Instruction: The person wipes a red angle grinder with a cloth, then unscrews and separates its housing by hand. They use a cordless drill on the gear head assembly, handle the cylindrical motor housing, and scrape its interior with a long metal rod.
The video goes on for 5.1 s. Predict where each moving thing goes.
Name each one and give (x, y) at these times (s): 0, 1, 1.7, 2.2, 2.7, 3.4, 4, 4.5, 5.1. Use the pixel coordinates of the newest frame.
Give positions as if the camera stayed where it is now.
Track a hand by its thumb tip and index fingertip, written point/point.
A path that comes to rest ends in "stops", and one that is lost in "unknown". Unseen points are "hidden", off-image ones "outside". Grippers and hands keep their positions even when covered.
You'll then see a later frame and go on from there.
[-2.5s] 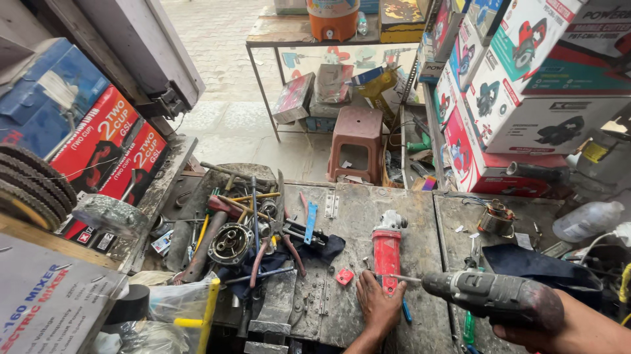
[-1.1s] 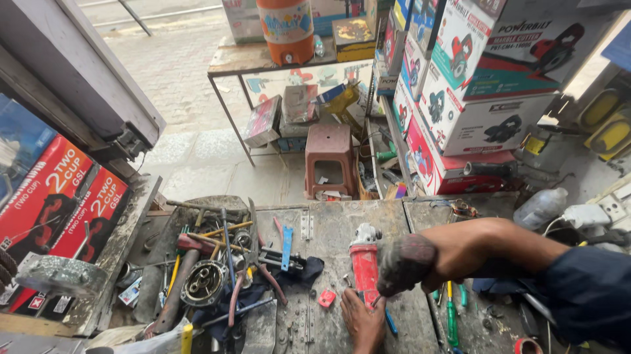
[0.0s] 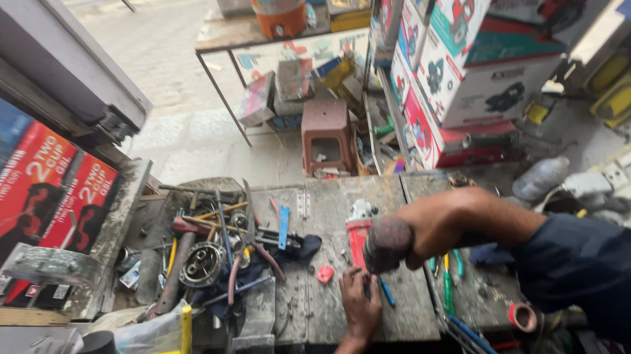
red angle grinder: (360, 239) (360, 254) (360, 250) (362, 250) stops
grey cordless drill: (386, 246) (446, 269) stops
left hand: (374, 276)/(369, 272) (341, 281)/(340, 269) (380, 291)/(349, 260) (381, 289)/(352, 260) (383, 289)/(350, 259) (385, 295)/(354, 262) (391, 291)/(356, 259) (389, 292)/(355, 262) (385, 293)/(354, 262)
right hand: (416, 272)/(383, 263) (471, 284)/(447, 248) (383, 292)/(383, 275) (390, 292)/(387, 282) (387, 294)/(387, 290) (389, 302)/(388, 296) (392, 294)/(391, 288) (388, 294)/(392, 295) (382, 300)/(386, 297)

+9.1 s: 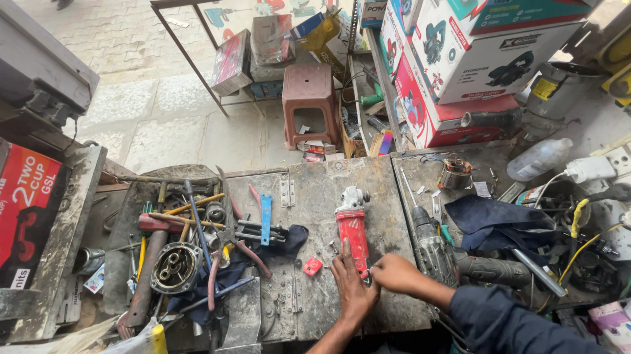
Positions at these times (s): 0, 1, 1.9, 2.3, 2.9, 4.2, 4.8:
left hand: (373, 274)/(342, 241) (359, 266)/(332, 240) (361, 262)/(332, 235) (361, 259)/(336, 234) (360, 269)/(338, 240) (366, 269)/(339, 241) (361, 259)/(337, 230)
right hand: (372, 272)/(378, 278) (359, 266)/(369, 271) (360, 268)/(369, 271) (360, 269)/(371, 270) (361, 273)/(372, 277) (365, 269)/(375, 275) (361, 266)/(370, 271)

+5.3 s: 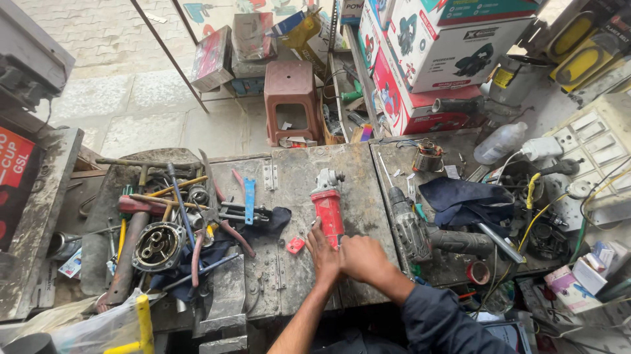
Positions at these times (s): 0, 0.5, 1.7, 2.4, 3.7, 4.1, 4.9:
green-handled screwdriver with yellow shaft: hidden hidden (407, 268) (384, 304) (376, 265) (372, 262) (365, 261)
left hand: (341, 239)/(317, 212) (343, 245)/(315, 214) (339, 248)/(315, 213) (339, 248)/(313, 215) (340, 251)/(312, 219) (340, 252)/(311, 220) (337, 255)/(312, 229)
right hand: (341, 250)/(349, 250) (356, 261)/(359, 251) (399, 280)/(395, 278) (394, 312)/(385, 308) (385, 279)/(377, 260) (381, 274)/(376, 258) (371, 271)/(370, 265)

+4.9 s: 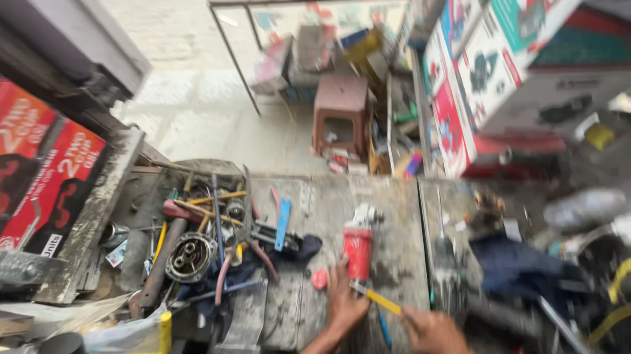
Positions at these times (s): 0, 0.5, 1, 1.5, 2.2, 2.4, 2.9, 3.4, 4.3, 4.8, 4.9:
red angle grinder: (358, 252) (367, 259) (364, 259) (364, 259) (364, 259) (364, 259) (364, 259) (367, 260) (392, 253) (390, 259) (377, 259)
green-handled screwdriver with yellow shaft: (396, 309) (415, 308) (397, 296) (405, 311) stops
left hand: (366, 292)/(345, 259) (355, 278)/(344, 277) (342, 280)/(337, 265) (353, 277)/(351, 275) (351, 271)/(352, 270) (338, 254)/(338, 254) (322, 278)/(322, 274) (361, 257)/(350, 247) (403, 245)/(390, 215) (426, 281)/(367, 218) (413, 277)/(360, 225)
right hand: (401, 318)/(401, 310) (414, 321)/(420, 307) (397, 314)/(403, 289) (391, 333)/(396, 314) (391, 338)/(391, 318) (388, 335)/(389, 315) (386, 332)/(393, 317) (388, 328)/(396, 320) (364, 335)/(366, 309) (355, 277)/(366, 253) (359, 276)/(371, 254)

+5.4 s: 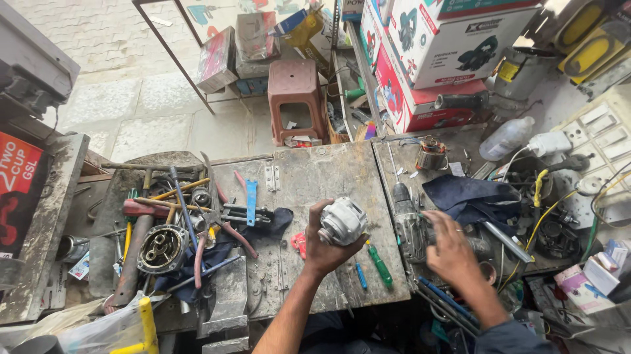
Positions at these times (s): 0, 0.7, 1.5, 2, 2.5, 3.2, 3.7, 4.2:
red angle grinder: (341, 224) (331, 220) (346, 219) (355, 223) (353, 224) (348, 223) (341, 224) (342, 225)
grey cordless drill: (414, 234) (418, 231) (529, 239) (505, 236) (476, 205) (513, 225) (512, 202) (514, 202)
left hand: (364, 237)/(331, 201) (361, 229)/(326, 195) (373, 244)/(343, 194) (380, 247)/(348, 200) (380, 248)/(345, 200) (374, 242)/(341, 198) (366, 244)/(335, 199) (366, 245)/(336, 200)
right hand: (431, 247)/(422, 212) (425, 253)/(427, 206) (567, 266)/(503, 206) (549, 270)/(479, 205) (514, 260)/(447, 213) (530, 279)/(453, 212) (536, 260)/(457, 201) (538, 251)/(463, 197)

